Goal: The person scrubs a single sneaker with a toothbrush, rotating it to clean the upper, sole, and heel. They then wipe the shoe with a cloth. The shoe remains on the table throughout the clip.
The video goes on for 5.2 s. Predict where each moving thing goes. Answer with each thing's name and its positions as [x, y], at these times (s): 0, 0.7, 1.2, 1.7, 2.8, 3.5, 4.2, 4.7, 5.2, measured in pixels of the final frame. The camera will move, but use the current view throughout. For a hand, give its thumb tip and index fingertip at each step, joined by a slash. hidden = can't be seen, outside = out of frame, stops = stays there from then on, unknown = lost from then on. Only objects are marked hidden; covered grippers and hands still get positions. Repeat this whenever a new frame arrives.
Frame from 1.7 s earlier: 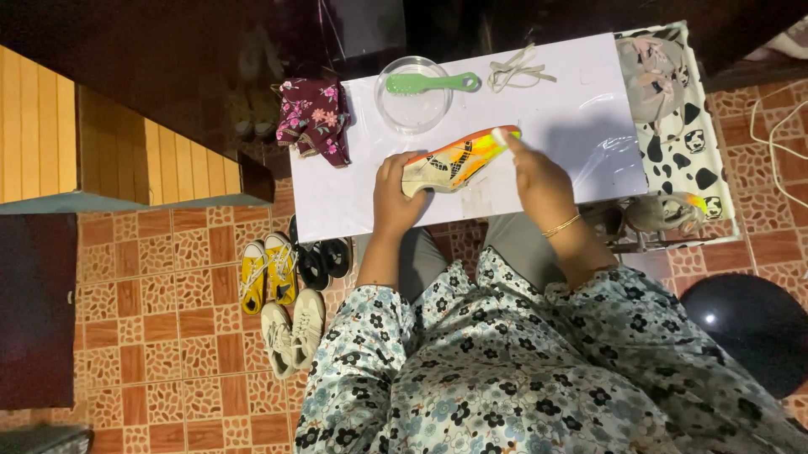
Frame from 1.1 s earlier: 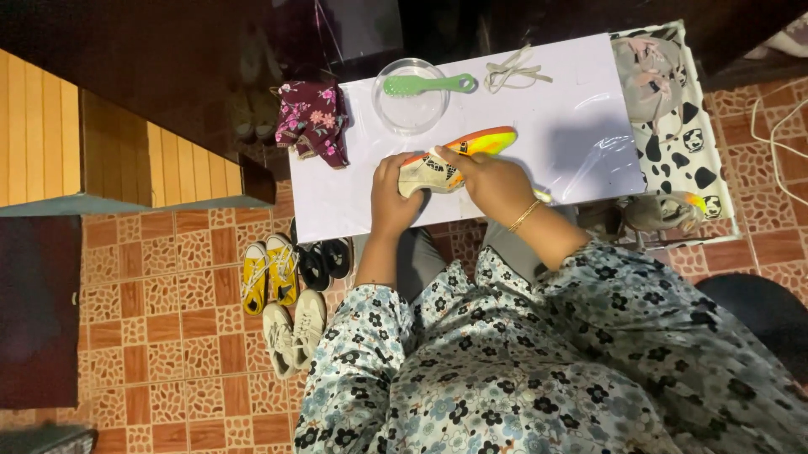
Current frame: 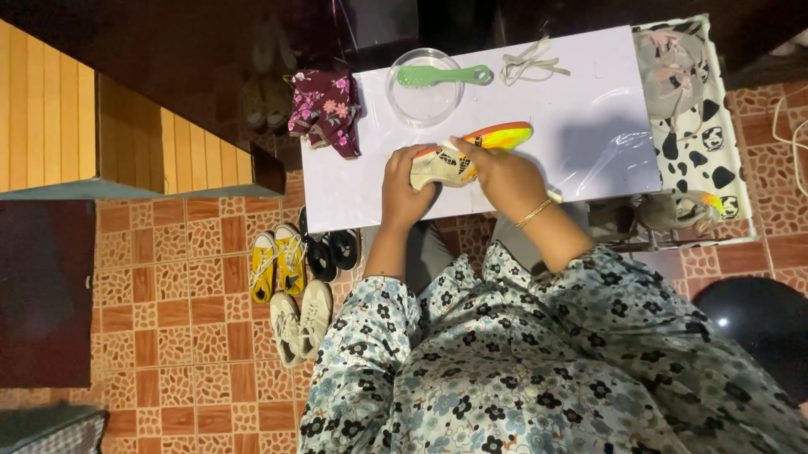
white and yellow toothbrush: [454, 148] [488, 163] [501, 154] [549, 168] [512, 172] [519, 163] [509, 175] [520, 164] [521, 165]
right hand: [479, 162]/[456, 143] [506, 175]/[485, 151] [506, 165]/[492, 145] [546, 167]/[550, 142] [522, 182]/[513, 174] [534, 171]/[524, 165] [521, 183]/[510, 176] [529, 173]/[521, 165] [529, 175]/[522, 163]

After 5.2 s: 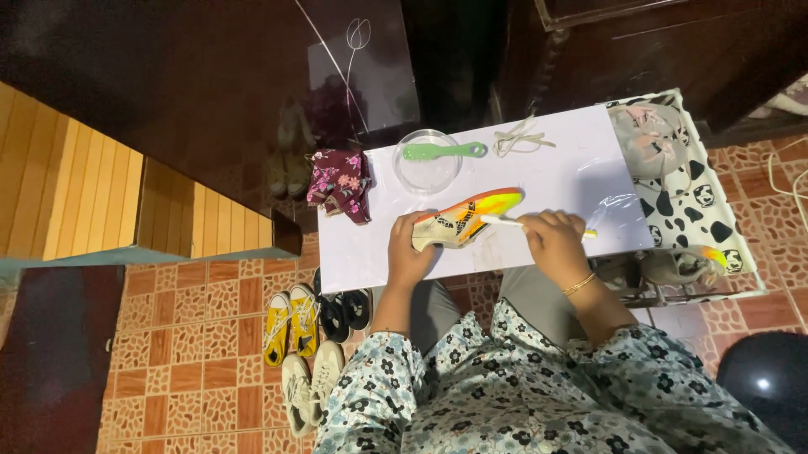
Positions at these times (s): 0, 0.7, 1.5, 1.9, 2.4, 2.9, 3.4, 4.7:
white and yellow toothbrush: [519, 224] [520, 215] [444, 237] [438, 236] [469, 209] [505, 205] [512, 190] [506, 207]
left hand: [429, 247]/[428, 213] [435, 245]/[424, 209] [441, 247]/[428, 213] [440, 247]/[414, 208] [437, 248]/[418, 209] [437, 246]/[429, 210] [432, 245]/[415, 224] [437, 241]/[425, 213]
right hand: [528, 233]/[519, 223] [529, 223]/[522, 213] [469, 247]/[448, 233] [465, 249]/[443, 232] [489, 224]/[470, 205] [515, 218]/[503, 196] [526, 207]/[514, 184] [518, 219]/[507, 202]

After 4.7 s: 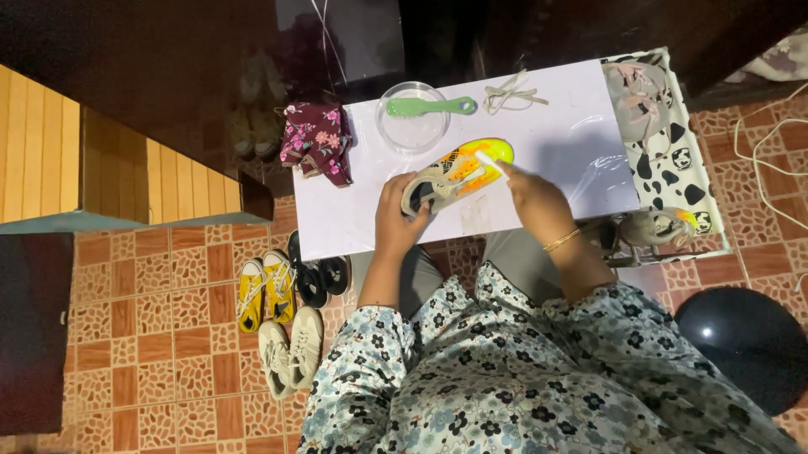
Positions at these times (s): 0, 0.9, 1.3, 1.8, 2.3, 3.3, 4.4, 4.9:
beige, orange and neon yellow sneaker: [457, 174] [455, 173] [455, 173] [454, 173] [453, 176] [452, 190] [449, 175] [452, 181]
white and yellow toothbrush: [497, 168] [503, 171] [503, 172] [518, 165] [509, 178] [486, 180] [437, 192] [440, 199]
left hand: [426, 204]/[414, 173] [424, 201]/[411, 172] [424, 202]/[411, 174] [426, 200]/[411, 173] [442, 216]/[412, 174] [414, 198]/[402, 169] [438, 215]/[397, 165] [435, 213]/[405, 176]
right hand: [509, 180]/[498, 163] [516, 186]/[507, 163] [516, 186]/[507, 166] [532, 183]/[522, 162] [521, 193]/[510, 174] [502, 198]/[491, 175] [459, 214]/[440, 189] [466, 219]/[447, 201]

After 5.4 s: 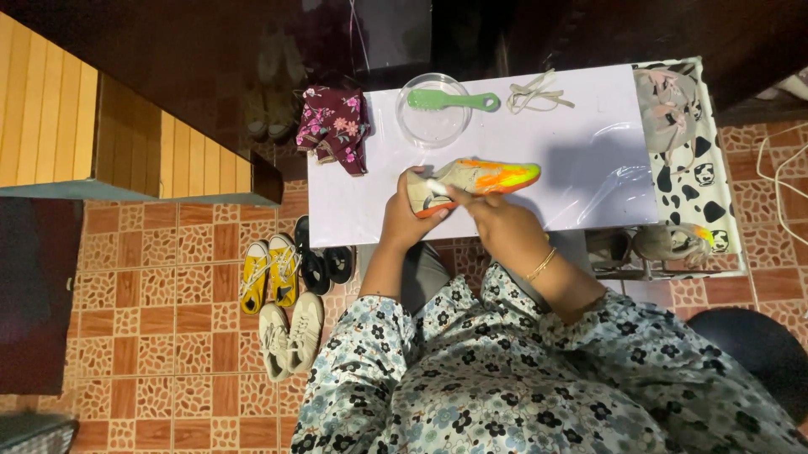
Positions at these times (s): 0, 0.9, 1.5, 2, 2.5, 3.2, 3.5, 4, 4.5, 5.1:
beige, orange and neon yellow sneaker: [470, 179] [462, 181] [466, 191] [473, 194] [471, 191] [457, 205] [461, 218] [459, 224] [455, 211] [463, 210]
white and yellow toothbrush: [446, 192] [460, 202] [477, 215] [509, 189] [488, 212] [495, 214] [493, 206] [485, 209] [485, 198] [491, 189]
left hand: [449, 213]/[421, 170] [461, 215]/[433, 164] [470, 226]/[449, 170] [478, 227]/[458, 168] [474, 226]/[454, 164] [481, 238]/[438, 174] [475, 242]/[443, 179] [463, 248]/[464, 185] [473, 238]/[449, 156] [484, 222]/[454, 163]
right hand: [472, 213]/[461, 203] [485, 221]/[464, 198] [510, 237]/[488, 215] [536, 217]/[517, 191] [518, 234]/[497, 215] [524, 240]/[501, 212] [526, 235]/[503, 205] [516, 236]/[494, 207] [511, 228]/[495, 198] [515, 217]/[496, 187]

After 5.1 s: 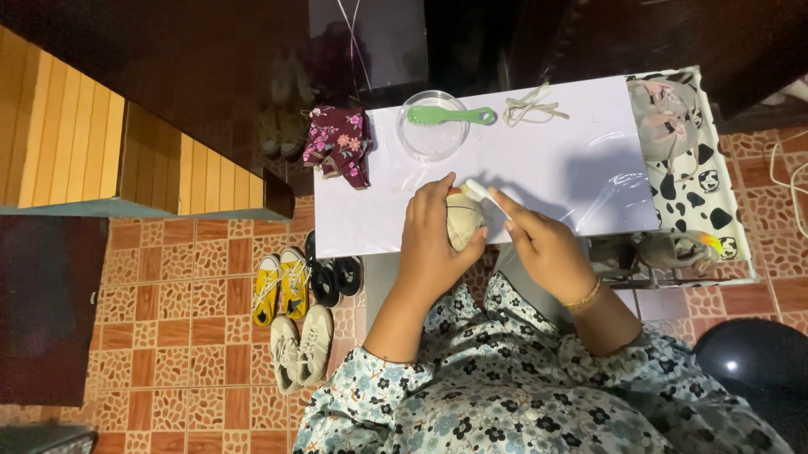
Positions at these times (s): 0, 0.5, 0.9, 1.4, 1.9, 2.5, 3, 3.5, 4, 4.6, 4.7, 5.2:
beige, orange and neon yellow sneaker: [462, 219] [468, 223] [467, 228] [457, 221] [436, 224] [467, 206] [471, 203] [470, 198] [471, 205] stops
white and yellow toothbrush: [490, 199] [480, 219] [482, 207] [487, 207] [468, 220] [489, 204] [492, 202] [480, 210] [486, 204] [504, 196] [530, 176] [549, 177]
left hand: [483, 231]/[452, 175] [490, 240]/[429, 171] [489, 244]/[435, 174] [478, 237]/[428, 172] [438, 241]/[408, 204] [450, 233]/[424, 199] [451, 234]/[427, 198] [449, 227]/[424, 195] [451, 234]/[428, 200] stops
right hand: [514, 226]/[495, 197] [513, 246]/[489, 220] [511, 236]/[490, 207] [512, 235]/[497, 205] [485, 239]/[470, 215] [503, 229]/[494, 216] [497, 225]/[485, 197] [488, 229]/[473, 202] [493, 227]/[482, 211] [507, 213]/[498, 191] [538, 195]/[529, 165] [556, 198]/[551, 168]

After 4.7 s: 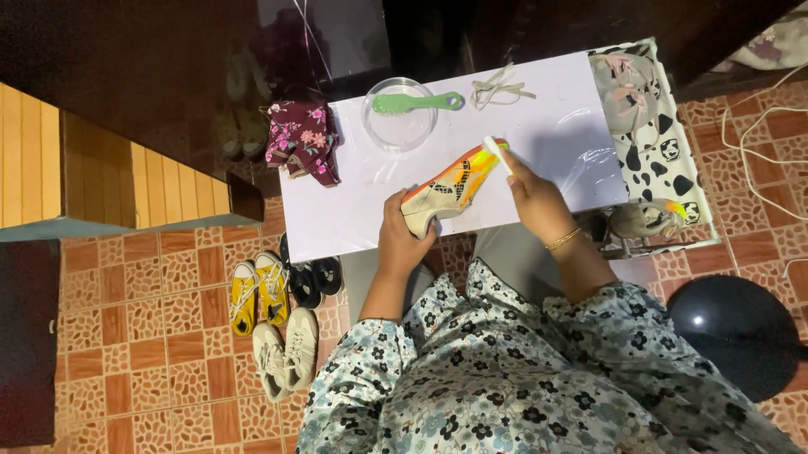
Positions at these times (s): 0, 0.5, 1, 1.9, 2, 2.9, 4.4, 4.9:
beige, orange and neon yellow sneaker: [452, 188] [452, 192] [454, 189] [458, 190] [458, 188] [453, 190] [439, 177] [436, 175]
white and yellow toothbrush: [502, 159] [521, 159] [441, 213] [484, 172] [478, 175] [448, 221] [471, 179] [494, 166]
left hand: [433, 227]/[405, 192] [432, 228]/[406, 192] [434, 228]/[407, 193] [439, 226]/[424, 187] [442, 229]/[424, 186] [428, 213]/[411, 192] [399, 187]/[391, 172] [400, 189]/[390, 173]
right hand: [512, 179]/[501, 148] [529, 179]/[522, 149] [460, 233]/[440, 209] [492, 188]/[475, 162] [486, 192]/[468, 163] [469, 239]/[452, 227] [478, 190]/[464, 172] [501, 184]/[490, 153]

